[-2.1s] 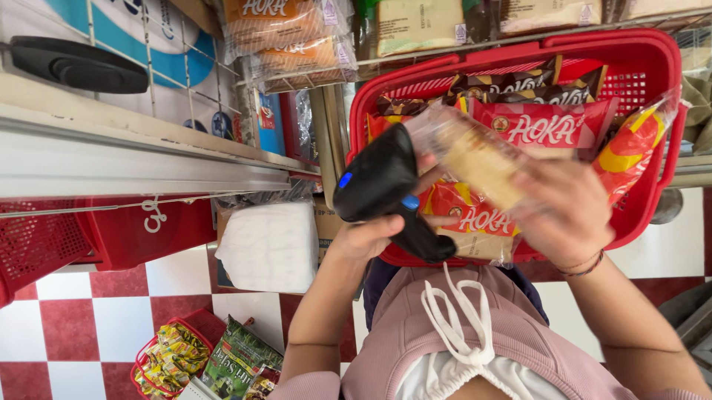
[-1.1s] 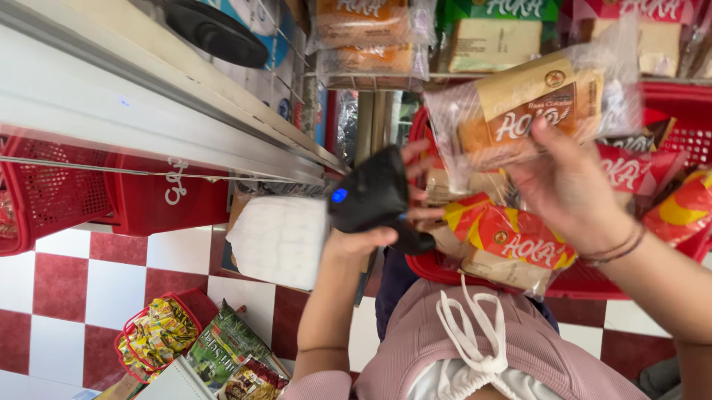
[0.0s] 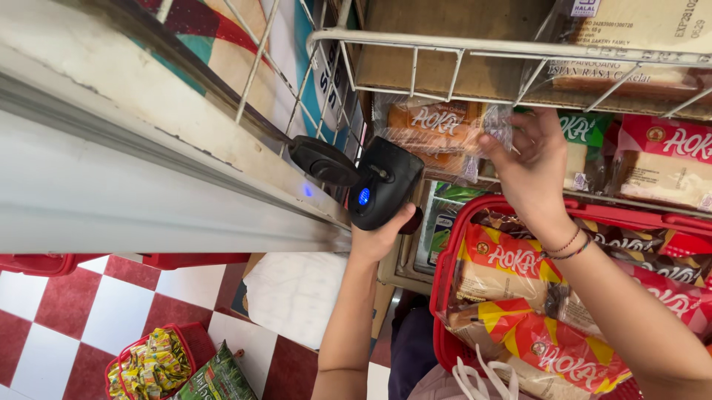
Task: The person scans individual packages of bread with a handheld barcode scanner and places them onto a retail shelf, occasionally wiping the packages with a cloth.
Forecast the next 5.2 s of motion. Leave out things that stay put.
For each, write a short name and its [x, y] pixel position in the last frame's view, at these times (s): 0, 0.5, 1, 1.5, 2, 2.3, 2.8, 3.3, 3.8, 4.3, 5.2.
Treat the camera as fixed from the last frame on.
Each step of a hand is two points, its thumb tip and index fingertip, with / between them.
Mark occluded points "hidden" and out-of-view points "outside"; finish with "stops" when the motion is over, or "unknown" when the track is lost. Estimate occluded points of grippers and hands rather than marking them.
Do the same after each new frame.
black handheld barcode scanner: [385, 186] [396, 181] [403, 204] [467, 244] [590, 255] [598, 269] stops
orange Aoka bread pack in clear wrap: [437, 128] [435, 123] [437, 126] [425, 93] [425, 93] [425, 93] [425, 93] [425, 93] hidden hidden hidden
left hand: [414, 204]/[405, 183] [429, 199]/[378, 137] [437, 212]/[384, 149] [481, 285]/[478, 271] [583, 290]/[580, 227] [574, 297]/[595, 234] outside outside outside outside outside
right hand: [485, 141]/[517, 103] [476, 145]/[497, 114] [478, 151]/[515, 113] [695, 306]/outside [685, 344]/outside outside outside outside outside outside outside

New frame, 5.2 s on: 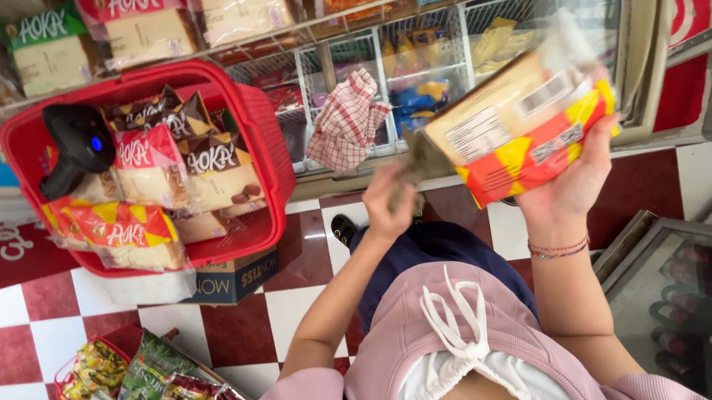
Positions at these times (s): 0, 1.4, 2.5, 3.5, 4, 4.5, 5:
red and yellow Aoka bread pack: [521, 128] [417, 156] [467, 143] [447, 138] [417, 121] [396, 136] [394, 143]
olive green cloth: [421, 164] [393, 139] [390, 133] [379, 127] stops
red and white checkered cloth: [347, 120] [347, 120] [347, 120] [366, 108] [404, 149] [355, 142] [316, 166]
left hand: [421, 191]/[418, 173] [406, 179]/[395, 142] [404, 161]/[392, 133] [367, 120]/[331, 115] [410, 192]/[406, 148] [398, 175]/[372, 131] [379, 189]/[364, 164]
right hand: [613, 115]/[584, 68] [444, 145]/[420, 132] [568, 111]/[503, 85] [484, 128]/[463, 108] [466, 129]/[435, 110] [439, 149]/[407, 134] [471, 116]/[409, 99]

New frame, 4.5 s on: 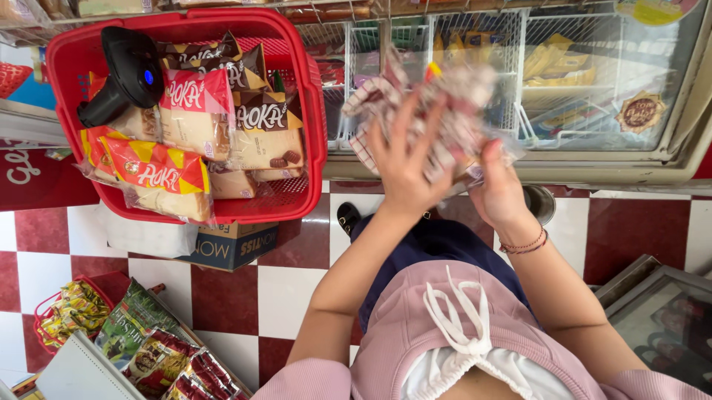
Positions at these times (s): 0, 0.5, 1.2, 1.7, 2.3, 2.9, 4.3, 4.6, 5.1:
black handheld barcode scanner: [127, 77] [127, 77] [127, 77] [127, 77] [127, 77] [127, 77] [157, 191] [214, 237] [211, 204]
red and yellow Aoka bread pack: [456, 122] [462, 126] [477, 142] [469, 167] [487, 133] [400, 134] [230, 125] [205, 130] [260, 115]
red and white checkered cloth: [423, 117] [367, 137] [456, 166] [441, 143] [400, 112] hidden [427, 117] stops
left hand: [454, 161]/[437, 111] [425, 173]/[410, 146] [450, 166]/[476, 148] [468, 167]/[448, 122] [442, 120]/[417, 83] [362, 148]/[348, 116] [151, 250]/[156, 209] [188, 306]/[193, 257] [220, 259]/[218, 229]
right hand: [497, 144]/[462, 124] [551, 112]/[481, 87] [496, 134]/[466, 121] [502, 144]/[478, 135] [545, 133]/[506, 106] [491, 185]/[442, 106] [238, 176]/[252, 117] [213, 175]/[237, 114] [269, 171]/[302, 115]

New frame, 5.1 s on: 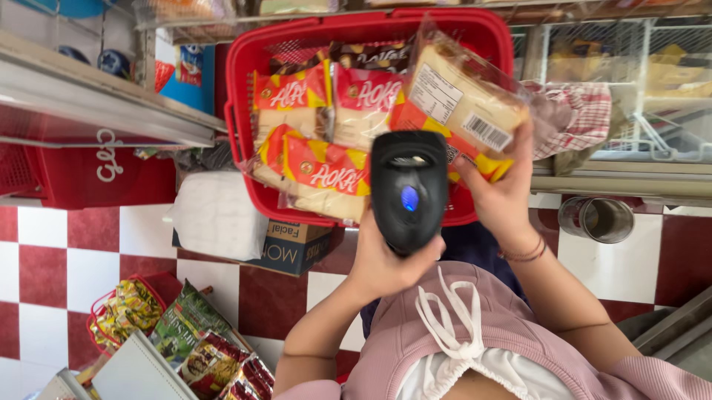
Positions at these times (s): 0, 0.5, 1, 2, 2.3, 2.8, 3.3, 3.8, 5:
black handheld barcode scanner: [408, 191] [499, 120] [687, 94] outside outside outside outside outside [668, 60]
red and yellow Aoka bread pack: [462, 106] [634, 116] outside outside hidden hidden outside outside hidden
left hand: [440, 243]/[432, 215] [496, 173]/[525, 123] [683, 158]/outside outside outside outside outside outside [693, 106]/[676, 74]
right hand: [459, 161]/[514, 105] [650, 148]/outside outside outside unknown

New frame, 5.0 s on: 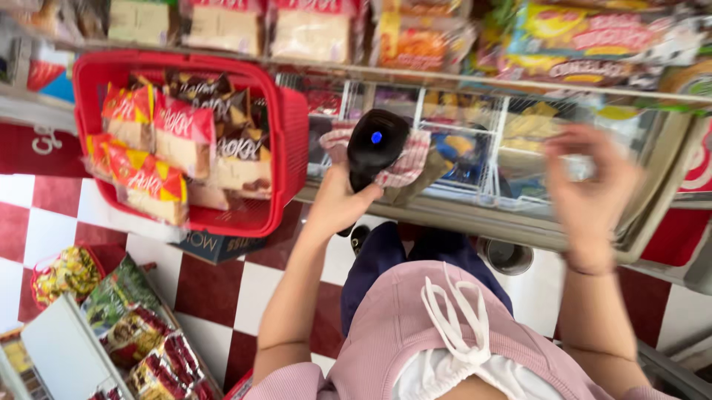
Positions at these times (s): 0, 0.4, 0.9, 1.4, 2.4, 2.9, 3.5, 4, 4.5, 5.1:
black handheld barcode scanner: [375, 147] [365, 134] [369, 119] [370, 115] [365, 108] stops
pink Aoka bread pack: [184, 136] [184, 136] [184, 136] [184, 136] [184, 136] [193, 110] [168, 173] [167, 168] [166, 162] [183, 189]
olive green cloth: [423, 178] [417, 171] [403, 177] [470, 176] [213, 187] [139, 175] [152, 183] [155, 185] [208, 197] [181, 193]
left hand: [377, 190]/[371, 161] [379, 152]/[349, 123] [376, 140]/[353, 108] [378, 140]/[356, 106] [210, 198]/[208, 182] [122, 200]/[135, 177] [172, 196]/[174, 171] [204, 262]/[138, 224] [226, 242]/[210, 217] [179, 237]/[190, 192]
right hand: [554, 148]/[567, 138] [426, 169]/[445, 135] [414, 170]/[422, 158] [497, 201]/[526, 192] [238, 131]/[243, 110] [248, 104]/[238, 92] [253, 205]/[221, 147] [260, 210]/[273, 174] [234, 167]/[238, 133] [254, 160]/[249, 123]

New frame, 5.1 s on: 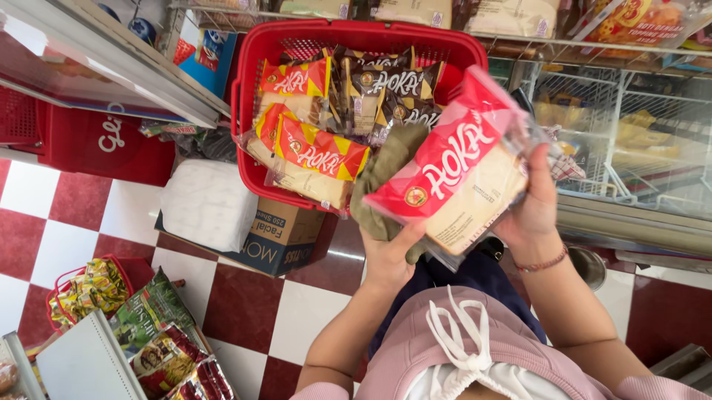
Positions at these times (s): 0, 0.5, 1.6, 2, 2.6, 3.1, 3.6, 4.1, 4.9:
pink Aoka bread pack: [456, 172] [483, 166] [501, 157] [550, 145] [660, 169] [674, 170] [618, 195] [600, 209] [558, 203]
olive green cloth: [384, 183] [467, 228] [460, 175] [420, 167] [411, 124] [397, 126] stops
red and white checkered cloth: [562, 159] [562, 159] [562, 159] [562, 159] [562, 159] [562, 159] [576, 149] [556, 153] [521, 160]
left hand: [411, 230]/[390, 184] [442, 256]/[458, 243] [479, 223]/[477, 183] [442, 204]/[432, 180] [452, 163]/[435, 125] [516, 182]/[509, 142] [500, 162]/[503, 138] [487, 166]/[486, 146] [462, 162]/[462, 149]
right hand: [554, 144]/[499, 110] [520, 155]/[497, 145] [525, 146]/[483, 135] [636, 137]/[597, 115] outside/[705, 147] outside/[685, 142] [659, 183]/[612, 169] [639, 198]/[598, 185] [589, 190]/[551, 181]

